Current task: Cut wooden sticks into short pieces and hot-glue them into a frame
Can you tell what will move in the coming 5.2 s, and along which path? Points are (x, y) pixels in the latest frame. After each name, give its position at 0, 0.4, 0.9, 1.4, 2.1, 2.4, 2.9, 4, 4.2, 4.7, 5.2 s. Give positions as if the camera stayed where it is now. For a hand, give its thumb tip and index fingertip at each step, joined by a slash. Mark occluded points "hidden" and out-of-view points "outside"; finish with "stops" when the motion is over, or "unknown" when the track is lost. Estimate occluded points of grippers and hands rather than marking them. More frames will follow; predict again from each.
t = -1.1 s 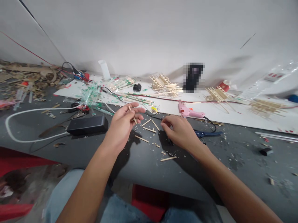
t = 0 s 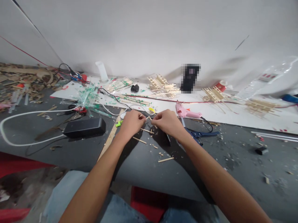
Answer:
blue-handled cutter: (197, 136) (197, 136) (197, 136) (197, 136) (197, 136) (197, 136) (197, 136) (197, 136) (198, 142) (198, 139) (197, 139)
short wooden stick: (146, 119) (148, 118) (145, 122) (140, 129) (140, 131) (141, 130) (141, 125) (144, 128) (148, 127) (146, 124) (174, 132)
short wooden stick: (151, 119) (150, 118) (148, 122) (145, 130) (146, 130) (146, 129) (148, 123) hidden hidden hidden hidden
left hand: (148, 120)/(147, 122) (152, 115)/(150, 116) (148, 124)/(147, 125) (144, 129)/(145, 130) (145, 131)/(146, 131) (144, 130)/(146, 131) (146, 127)/(147, 128) (144, 123)/(145, 125) (148, 126)/(147, 127) (148, 124)/(144, 123) (174, 134)/(173, 135)
right hand: (153, 122)/(155, 126) (149, 114)/(150, 121) (147, 125)/(148, 128) (148, 130)/(148, 133) (151, 131)/(150, 135) (151, 131)/(150, 135) (149, 124)/(151, 128) (166, 165)/(168, 162) (201, 151)/(201, 131) (190, 142)/(186, 136) (175, 135)/(171, 133)

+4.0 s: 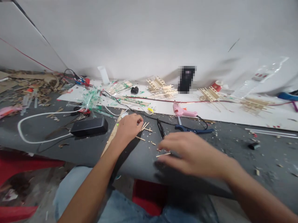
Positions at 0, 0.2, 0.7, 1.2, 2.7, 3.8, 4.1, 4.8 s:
blue-handled cutter: (187, 130) (193, 138) (192, 135) stops
short wooden stick: (143, 126) (146, 125) (145, 122) (169, 128) (178, 154) (178, 158) stops
short wooden stick: (163, 155) (163, 155) (163, 155) (163, 155) (168, 150) hidden hidden hidden
left hand: (143, 122)/(144, 123) (147, 124)/(146, 125) (147, 123)/(144, 122) (169, 130)/(168, 131) (167, 150)/(167, 153) (178, 162)/(177, 163) (177, 162)/(175, 165) (176, 159)/(175, 162)
right hand: (160, 156)/(163, 154) (195, 146)/(196, 128) (184, 137)/(180, 132) (169, 130)/(166, 129) (180, 151)/(182, 154) (178, 160)/(175, 160) (177, 160)/(175, 161) (176, 158)/(173, 159)

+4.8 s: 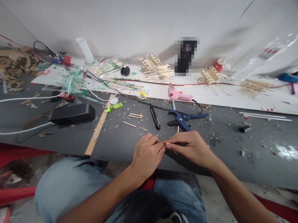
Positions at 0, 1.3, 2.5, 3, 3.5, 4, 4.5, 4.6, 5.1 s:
blue-handled cutter: (183, 121) (212, 130) (167, 127) (167, 126) (163, 124) (198, 112) (197, 126) (195, 123) (200, 126)
short wooden stick: (166, 144) (193, 102) hidden hidden (143, 113) (139, 108) (147, 113) (143, 108) (148, 124)
short wooden stick: hidden (196, 101) hidden hidden hidden (139, 107) (145, 112) (141, 108) (147, 125)
left hand: (166, 145)/(165, 148) (167, 109)/(179, 100) (136, 113)/(146, 107) (139, 117)/(142, 124) (140, 117)/(141, 125) (137, 112)/(138, 119) (148, 115)/(152, 119) (142, 112)/(145, 118) (142, 126)/(142, 128)
right hand: (165, 145)/(162, 146) (202, 144)/(206, 130) (167, 133)/(171, 127) (167, 134)/(171, 129) (167, 131)/(172, 134) (188, 118)/(194, 122) (195, 134)/(202, 118) (197, 132)/(202, 116) (154, 124)/(152, 118)

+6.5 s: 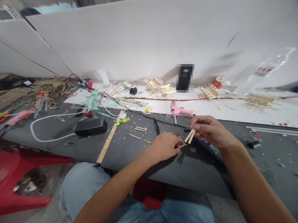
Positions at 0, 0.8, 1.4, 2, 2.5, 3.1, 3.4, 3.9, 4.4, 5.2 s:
short wooden stick: (189, 136) (165, 146) (165, 150) (163, 154) (161, 152) (161, 149) (161, 148) (162, 146) (167, 131) (150, 131)
short wooden stick: (191, 138) (166, 148) (164, 154) (164, 155) (162, 154) (162, 152) (162, 150) (162, 149) (167, 134) (152, 137)
short wooden stick: (182, 146) (163, 140) (162, 145) hidden hidden hidden hidden hidden (164, 132) (148, 134)
left hand: (179, 150)/(182, 146) (163, 144)/(165, 145) (165, 148)/(165, 153) (160, 153)/(163, 158) (159, 153)/(159, 161) (158, 150)/(155, 162) (158, 148)/(156, 160) (157, 149)/(160, 153) (110, 116)/(112, 113) (115, 110)/(119, 107)
right hand: (190, 128)/(191, 128) (167, 139)/(168, 142) (163, 142)/(166, 142) (160, 148)/(162, 151) (161, 148)/(160, 150) (159, 147)/(157, 148) (159, 147)/(156, 146) (160, 144)/(159, 145) (168, 130)/(169, 130) (152, 113)/(149, 113)

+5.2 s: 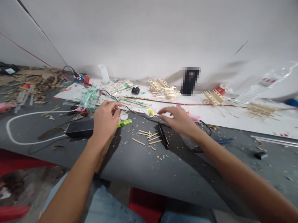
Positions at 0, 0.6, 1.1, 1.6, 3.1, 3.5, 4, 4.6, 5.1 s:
long wooden stick: hidden hidden (136, 98) (166, 96) (196, 147) (207, 145) (200, 147) (196, 143) (193, 141)
short wooden stick: (155, 139) (155, 139) (155, 139) (155, 139) (180, 156) (190, 165) (179, 156) (178, 153) (177, 151)
left hand: (118, 110)/(124, 107) (107, 107)/(110, 106) (113, 106)/(116, 107) (134, 120)/(136, 119) (180, 157)/(177, 164) (189, 168)/(186, 176) (173, 159)/(168, 173) (170, 158)/(172, 155) (166, 157)/(170, 150)
right hand: (160, 115)/(156, 116) (147, 103)/(148, 100) (139, 95)/(140, 93) (172, 76)/(176, 84) (198, 141)/(185, 147) (202, 145)/(190, 150) (207, 142)/(206, 144) (192, 145)/(188, 143) (189, 144)/(188, 147)

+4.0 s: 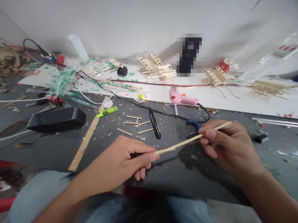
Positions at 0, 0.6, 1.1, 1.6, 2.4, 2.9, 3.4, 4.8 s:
long wooden stick: (193, 139) (188, 134) (185, 132) (185, 132) (197, 137) (202, 128) (205, 131) (185, 140)
short wooden stick: (166, 151) (166, 147) (164, 145) (166, 148) (174, 163) (171, 144) (168, 148) (166, 155)
left hand: (158, 156)/(151, 173) (154, 154)/(158, 149) (149, 154)/(155, 144) (151, 158)/(157, 145) (178, 162)/(181, 174) unknown
right hand: (203, 132)/(201, 134) (183, 137)/(179, 134) (179, 135)/(178, 138) (179, 136)/(182, 139) (176, 147)/(177, 156) (176, 137)/(175, 142) (171, 144)/(169, 148) (184, 155)/(177, 145)

